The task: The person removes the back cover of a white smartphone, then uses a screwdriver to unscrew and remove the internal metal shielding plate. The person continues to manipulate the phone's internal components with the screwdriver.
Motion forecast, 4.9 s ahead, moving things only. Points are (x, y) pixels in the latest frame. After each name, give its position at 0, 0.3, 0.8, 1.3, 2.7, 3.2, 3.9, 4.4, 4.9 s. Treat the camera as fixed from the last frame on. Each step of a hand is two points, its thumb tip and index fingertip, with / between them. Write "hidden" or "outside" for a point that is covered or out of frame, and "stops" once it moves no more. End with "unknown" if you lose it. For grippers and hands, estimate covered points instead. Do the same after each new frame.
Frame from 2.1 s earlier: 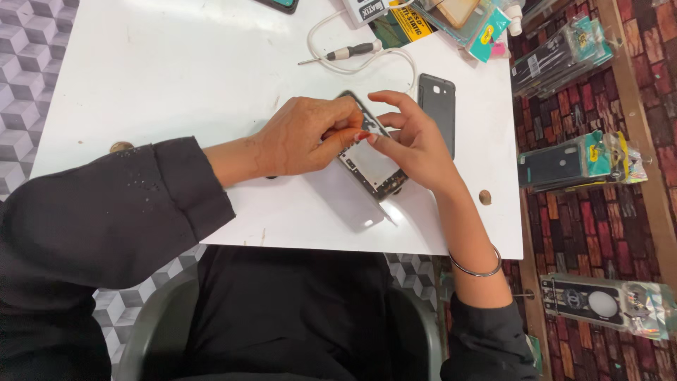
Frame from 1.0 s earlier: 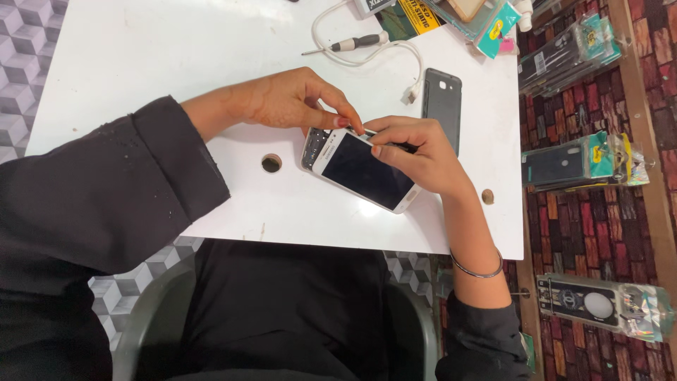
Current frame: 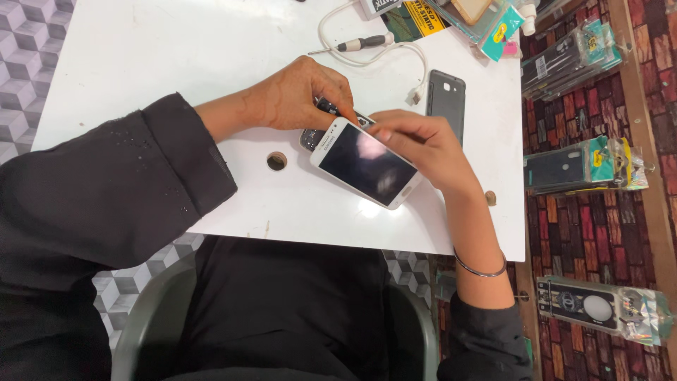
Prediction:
white smartphone body with exposed internals: (354, 124) (363, 141) (359, 154) (318, 150) (331, 135) (364, 113) (360, 83) (360, 78) (374, 100)
white Samsung display panel: (366, 164) (363, 175) (359, 190) (361, 174) (371, 158) (373, 163) (336, 171) (356, 170) (365, 168)
green and black screwdriver: hidden hidden (381, 94) (386, 76) stops
left hand: (340, 130)/(353, 123) (336, 143)/(350, 137) (337, 156)/(348, 151) (344, 142)/(346, 134) (341, 132)/(358, 107) (346, 95)/(354, 71) (334, 64)/(334, 38) (335, 65)/(335, 40) (344, 87)/(351, 72)
right hand: (382, 135)/(372, 131) (388, 145)/(380, 134) (389, 118)/(398, 104) (358, 155)/(360, 138) (375, 146)/(369, 114) (394, 146)/(398, 134) (335, 210)/(323, 147) (361, 192)/(346, 154) (358, 178)/(349, 157)

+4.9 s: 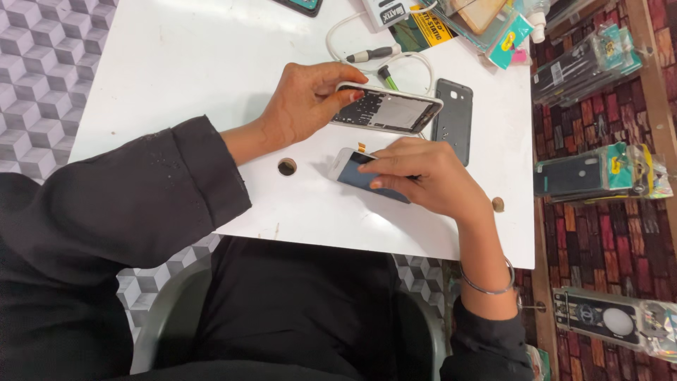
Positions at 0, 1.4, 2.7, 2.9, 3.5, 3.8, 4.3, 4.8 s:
white smartphone body with exposed internals: (385, 109) (369, 93) (384, 102) (384, 102) (385, 107) stops
white Samsung display panel: (376, 176) (375, 121) stops
left hand: (356, 97)/(363, 82) (341, 96)/(372, 72) (360, 102)/(372, 91) (361, 108)/(372, 92) (365, 115)/(372, 98) stops
right hand: (369, 186)/(360, 165) (372, 115)/(379, 99) (377, 118)/(376, 104) (379, 118)/(377, 103) (379, 114)/(393, 110) (379, 114)/(392, 112) (381, 115)/(384, 112) (376, 116)/(381, 110)

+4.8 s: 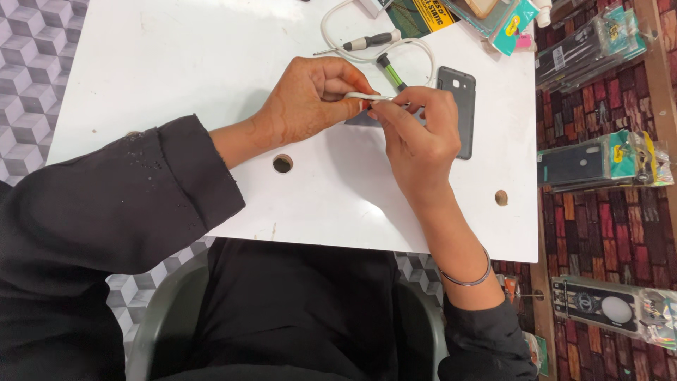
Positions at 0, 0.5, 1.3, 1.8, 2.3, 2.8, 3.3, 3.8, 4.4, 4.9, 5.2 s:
white smartphone body with exposed internals: (385, 99) (386, 101) (385, 104) (385, 111) (403, 98) (405, 92) (400, 109) (401, 80) (420, 77) (417, 84) (418, 84)
white Samsung display panel: (369, 117) (374, 116) (376, 115) (386, 116) hidden hidden hidden (383, 119) (387, 108) (389, 113) (390, 115)
left hand: (363, 104)/(369, 93) (365, 107)/(369, 94) (363, 105)/(367, 96) (362, 119)/(368, 102) (359, 116)/(357, 111) (364, 120)/(354, 120) (361, 114)/(378, 109) (381, 119)/(378, 79) (369, 90)/(348, 85) (373, 91)/(357, 87) (374, 94)/(358, 89)
right hand: (373, 108)/(377, 102) (372, 108)/(388, 90) (373, 110)/(386, 99) (375, 113)/(384, 99) (378, 120)/(382, 135) (387, 125)/(388, 137) (394, 123)/(402, 135) (410, 105)/(426, 91) (427, 88)/(430, 77) stops

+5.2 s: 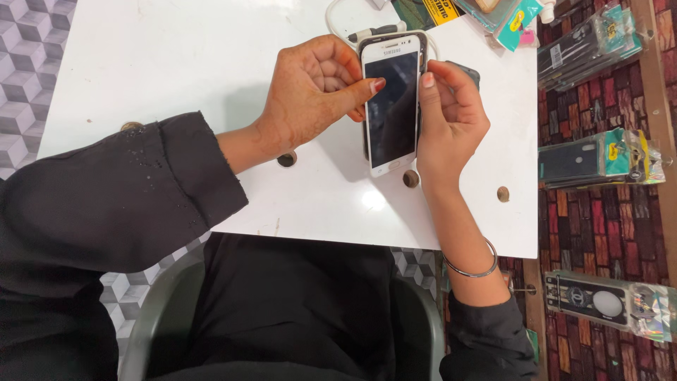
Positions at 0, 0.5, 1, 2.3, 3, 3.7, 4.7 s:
white smartphone body with exposed internals: (421, 74) (414, 86) (395, 130) (397, 127) (380, 110) (379, 103) (417, 83)
white Samsung display panel: (391, 106) (385, 110) (366, 126) (362, 120) (376, 112) (378, 104) hidden
left hand: (375, 84)/(359, 79) (372, 86)/(372, 58) (352, 80)/(339, 72) (349, 72)/(333, 71) (358, 67)/(341, 65) (376, 73)/(335, 55) (371, 80)/(389, 65)
right hand: (427, 77)/(431, 66) (420, 78)/(428, 61) (399, 92)/(410, 86) (402, 90)/(413, 81) (414, 89)/(418, 78) (410, 94)/(428, 92) (403, 104)/(401, 104)

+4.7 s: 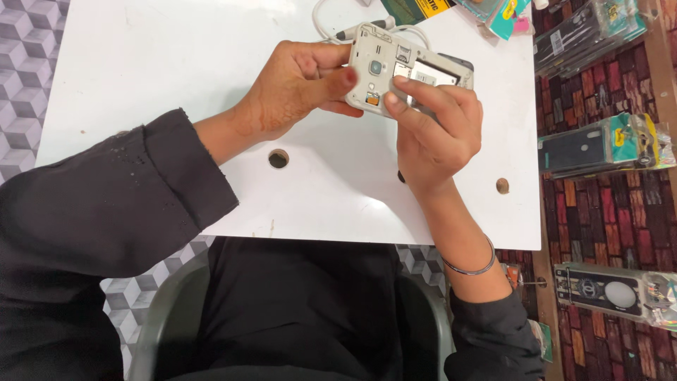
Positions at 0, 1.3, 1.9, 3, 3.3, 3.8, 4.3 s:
white smartphone body with exposed internals: (404, 76) (402, 74) (399, 74) (318, 84) (314, 88) (319, 98) (327, 93)
green and black screwdriver: (391, 66) (391, 66) (391, 66) (391, 66) (391, 76) (428, 94) (413, 109)
left hand: (356, 75)/(377, 60) (357, 69)/(371, 53) (353, 70)/(366, 54) (304, 12)/(306, 31) (314, 19)/(305, 28) (325, 27)/(315, 40) (334, 73)/(327, 33)
right hand: (391, 98)/(389, 98) (388, 106)/(360, 97) (388, 107)/(358, 97) (415, 80)/(429, 53) (396, 98)/(400, 79) (425, 65)/(442, 71) (387, 78)/(398, 76)

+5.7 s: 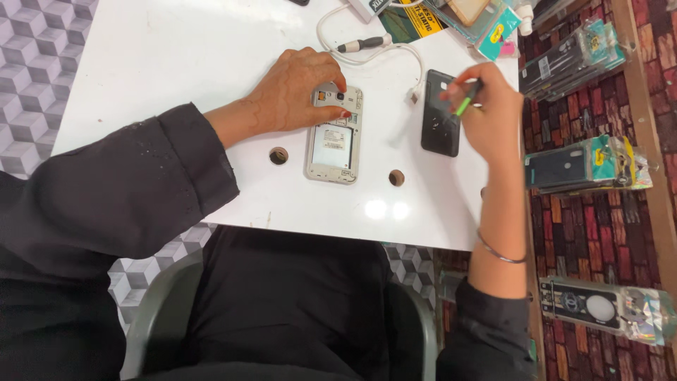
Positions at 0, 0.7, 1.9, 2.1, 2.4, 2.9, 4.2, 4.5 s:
green and black screwdriver: (469, 97) (576, 79) (514, 103) (475, 113) (464, 122) (448, 130) (461, 113) (418, 111)
left hand: (342, 117)/(337, 95) (336, 128)/(317, 98) (333, 128)/(314, 97) (332, 126)/(314, 97) (334, 126)/(315, 97) (337, 128)/(317, 98) (336, 143)/(326, 95) (329, 143)/(346, 106)
right hand: (452, 85)/(458, 84) (613, 63)/(597, 70) (465, 114)/(491, 98) (440, 127)/(461, 111) (446, 133)/(458, 122) (447, 130)/(448, 122) (440, 108)/(453, 100) (398, 107)/(412, 95)

